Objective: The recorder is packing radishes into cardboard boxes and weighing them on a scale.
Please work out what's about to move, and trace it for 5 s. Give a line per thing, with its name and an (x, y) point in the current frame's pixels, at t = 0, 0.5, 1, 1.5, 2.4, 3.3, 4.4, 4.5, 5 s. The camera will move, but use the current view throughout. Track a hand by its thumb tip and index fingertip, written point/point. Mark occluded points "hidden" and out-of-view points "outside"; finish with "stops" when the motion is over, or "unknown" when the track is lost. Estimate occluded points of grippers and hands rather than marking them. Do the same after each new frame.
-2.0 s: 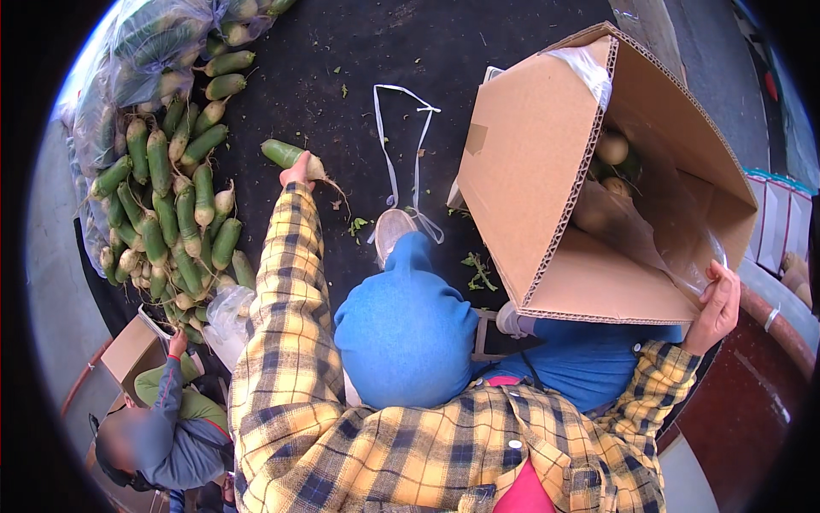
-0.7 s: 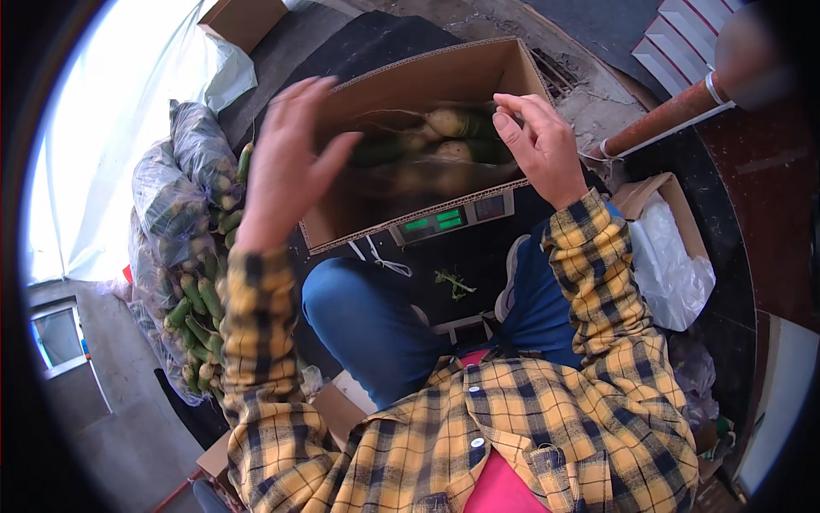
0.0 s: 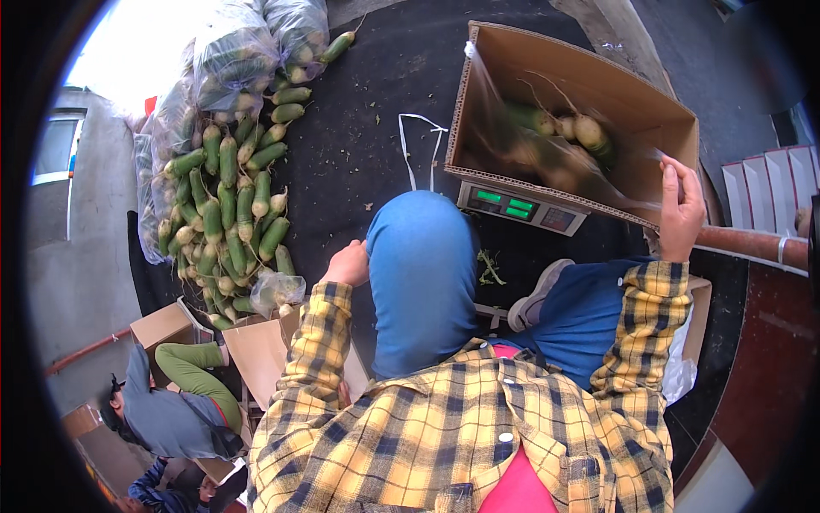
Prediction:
green radish with leaf stubs: (245, 209) (245, 209) (245, 209) (249, 209) (277, 194) (397, 168) (509, 275) (503, 237) (557, 109)
clear plastic box liner: (557, 151) (587, 164) (634, 164) (654, 168) (642, 169) (546, 137) (546, 137) (546, 137) (558, 146)
left hand: (372, 260)/(366, 249) (302, 248)/(293, 242) (251, 250)/(236, 249) (267, 229)/(250, 235) (289, 200)/(295, 207) (328, 240)/(368, 180) (426, 324)/(457, 265) (438, 306)/(450, 230) (519, 109)/(532, 70)
right hand: (672, 168)/(667, 158) (682, 173)/(677, 164) (698, 185)/(694, 180) (708, 189)/(704, 185) (698, 189)/(693, 184) (661, 170)/(680, 145) (568, 285)/(572, 263) (579, 272)/(593, 241) (627, 134)/(637, 112)

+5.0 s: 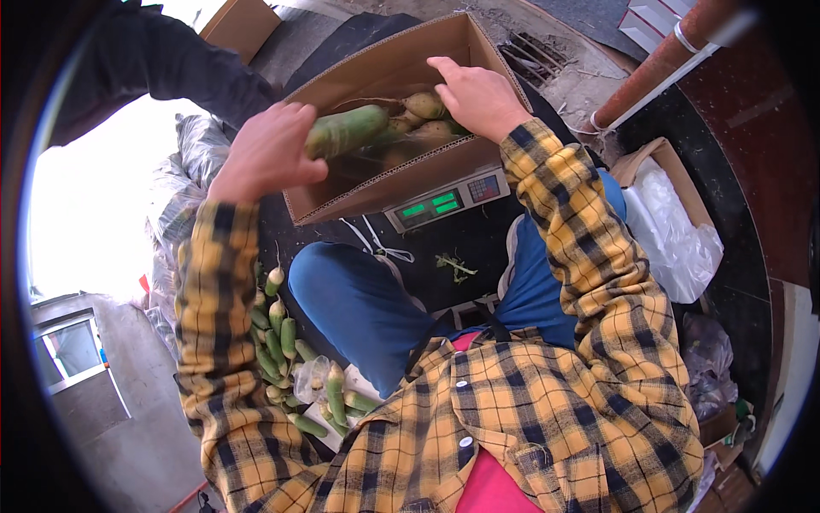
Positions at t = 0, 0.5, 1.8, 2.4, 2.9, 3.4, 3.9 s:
green radish with leaf stubs: (343, 132) (373, 138) (361, 134) (358, 148) stops
clear plastic box liner: (407, 144) (408, 142) (368, 151) (362, 161) (326, 165) (326, 165) (362, 160)
left hand: (312, 160)/(306, 123) (382, 99)/(392, 86) (375, 162)/(363, 129) (446, 282)/(442, 266) (444, 254)/(442, 245) (447, 257)/(440, 235) (432, 272)/(423, 243)
right hand: (440, 87)/(436, 60) (444, 74)/(435, 66) (422, 81)/(417, 75) (442, 69)/(437, 58) (381, 157)/(351, 132) (394, 109)/(368, 79) (431, 86)/(431, 44)

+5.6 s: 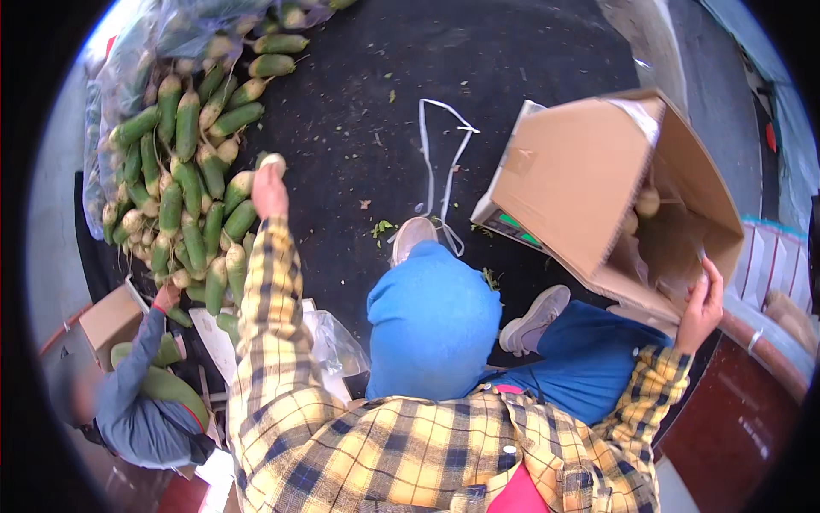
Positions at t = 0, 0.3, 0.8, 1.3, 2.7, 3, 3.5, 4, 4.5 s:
short green radish: (270, 167) (298, 201) (423, 115) (595, 187) hidden hidden hidden hidden hidden
empty cardboard box: hidden hidden hidden (632, 496) (636, 462) (606, 443) (589, 443) (595, 428) (600, 431)
clear plastic box liner: (660, 244) (625, 228) (622, 233) (622, 238) (637, 191) stops
left hand: (275, 166)/(274, 166) (255, 189)/(263, 182) unknown
right hand: (704, 278)/(706, 259) (691, 268)/(692, 253) (694, 261)/(694, 238) (695, 255)/(693, 230) (617, 436)/(629, 437) (563, 422)/(590, 427) (600, 472)/(607, 470) (604, 446)/(604, 449) (623, 438)/(630, 439)

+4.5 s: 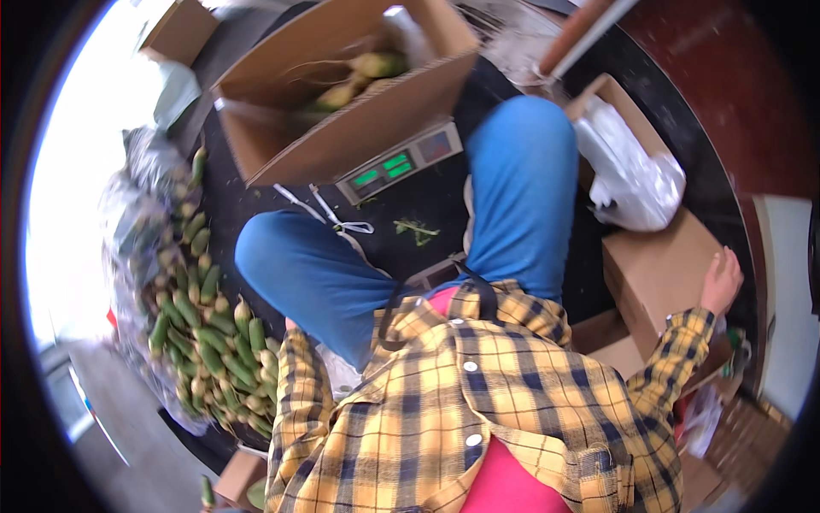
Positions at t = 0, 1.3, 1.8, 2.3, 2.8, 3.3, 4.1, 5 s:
large long-rooted green radish: hidden (291, 412) (291, 412) (291, 412) (296, 406) (268, 355) (207, 307) (235, 80)
loose clear plastic bag: (340, 373) (340, 373) (357, 382) (320, 386) (354, 376) (293, 343) (272, 271) (288, 208)
empty cardboard box: (664, 276) hidden hidden hidden hidden hidden hidden (729, 288)
clear plastic box liner: (340, 90) (399, 36) outside outside (443, 5) (405, 20) (318, 102) (318, 102)
left hand: (310, 291)/(309, 293) (314, 354)/(312, 352) (337, 373)/(334, 372) (332, 347)/(323, 342) (310, 393)/(310, 395) (258, 348)/(261, 346) (176, 311)/(183, 306) (134, 88)/(164, 77)
right hand: (714, 255)/(724, 248) outside outside outside outside outside (235, 231)/(234, 233) (400, 21)/outside

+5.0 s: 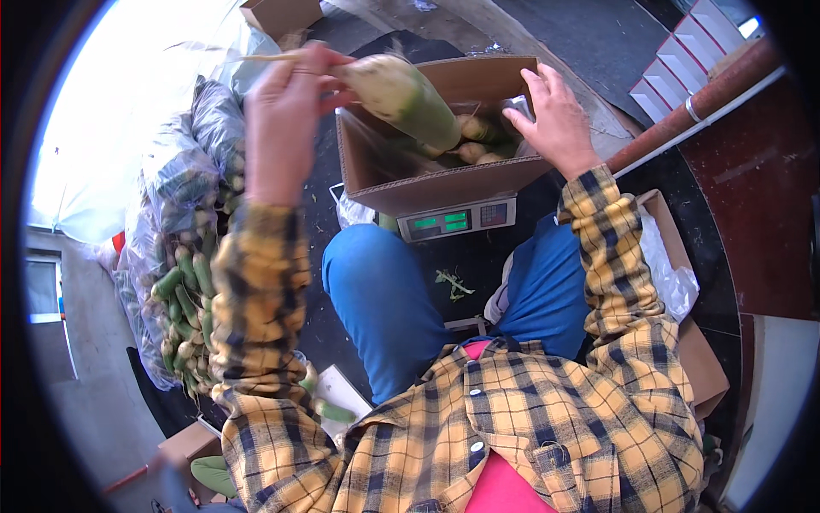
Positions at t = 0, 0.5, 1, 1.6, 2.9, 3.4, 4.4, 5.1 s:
large long-rooted green radish: (404, 100) (461, 131) stops
slender green radish: (387, 222) (387, 222) (387, 222) (387, 222) (387, 222) (387, 222) (384, 236) (239, 198)
loose clear plastic bag: (355, 209) (355, 209) (355, 209) (335, 224) (571, 60) (605, 120) hidden (602, 141)
clear plastic box liner: (442, 147) (439, 157) (450, 149) (450, 149) (450, 149) (450, 149) (427, 139) (439, 145)
left hand: (316, 50)/(339, 59) (342, 93)/(322, 81) (316, 280)/(299, 272) (309, 254)/(309, 255) (388, 228)/(377, 189) (255, 234)/(254, 228) (395, 242)/(384, 241) (253, 239)/(238, 212)
right hand: (511, 105)/(525, 75) (519, 93)/(504, 77) (545, 125)/(536, 102) (485, 264)/(478, 258) (667, 89)/(681, 72) (617, 140)/(633, 113) (517, 82)/(509, 58) (530, 81)/(519, 69)

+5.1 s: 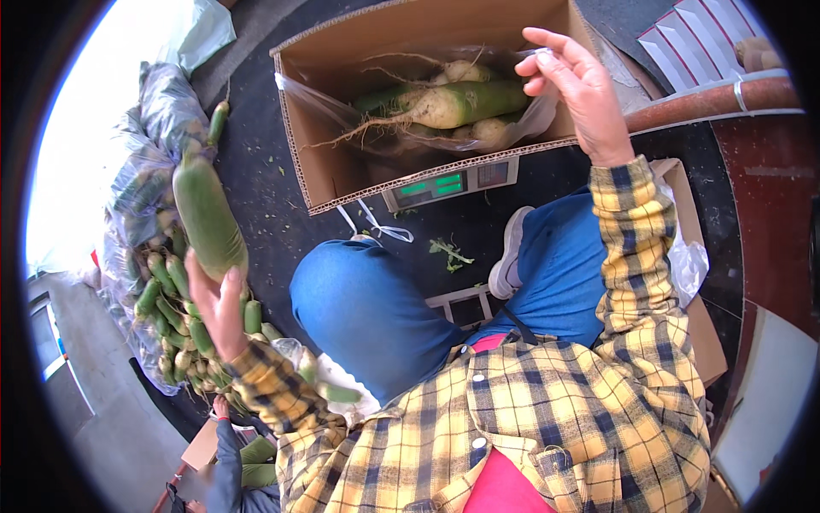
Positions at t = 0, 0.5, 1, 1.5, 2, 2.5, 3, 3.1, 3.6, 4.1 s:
slender green radish: (209, 218) (292, 141) (384, 84) stops
clear plastic box liner: (429, 128) (436, 124) (427, 119) (417, 114) (417, 114) (417, 114) (417, 114) (417, 114) (417, 114) (414, 135)
left hand: (234, 262)/(211, 232) (390, 60)/(404, 40) (312, 92)/(293, 65) (245, 125)/(247, 130) unknown
right hand: (542, 54)/(525, 36) (512, 52)/(495, 41) (524, 49)/(519, 31) (580, 51)/(576, 39) (566, 48)/(560, 39) (556, 51)/(549, 44) (577, 57)/(565, 48) (582, 57)/(573, 46) (493, 58)/(521, 15) (497, 59)/(484, 34)

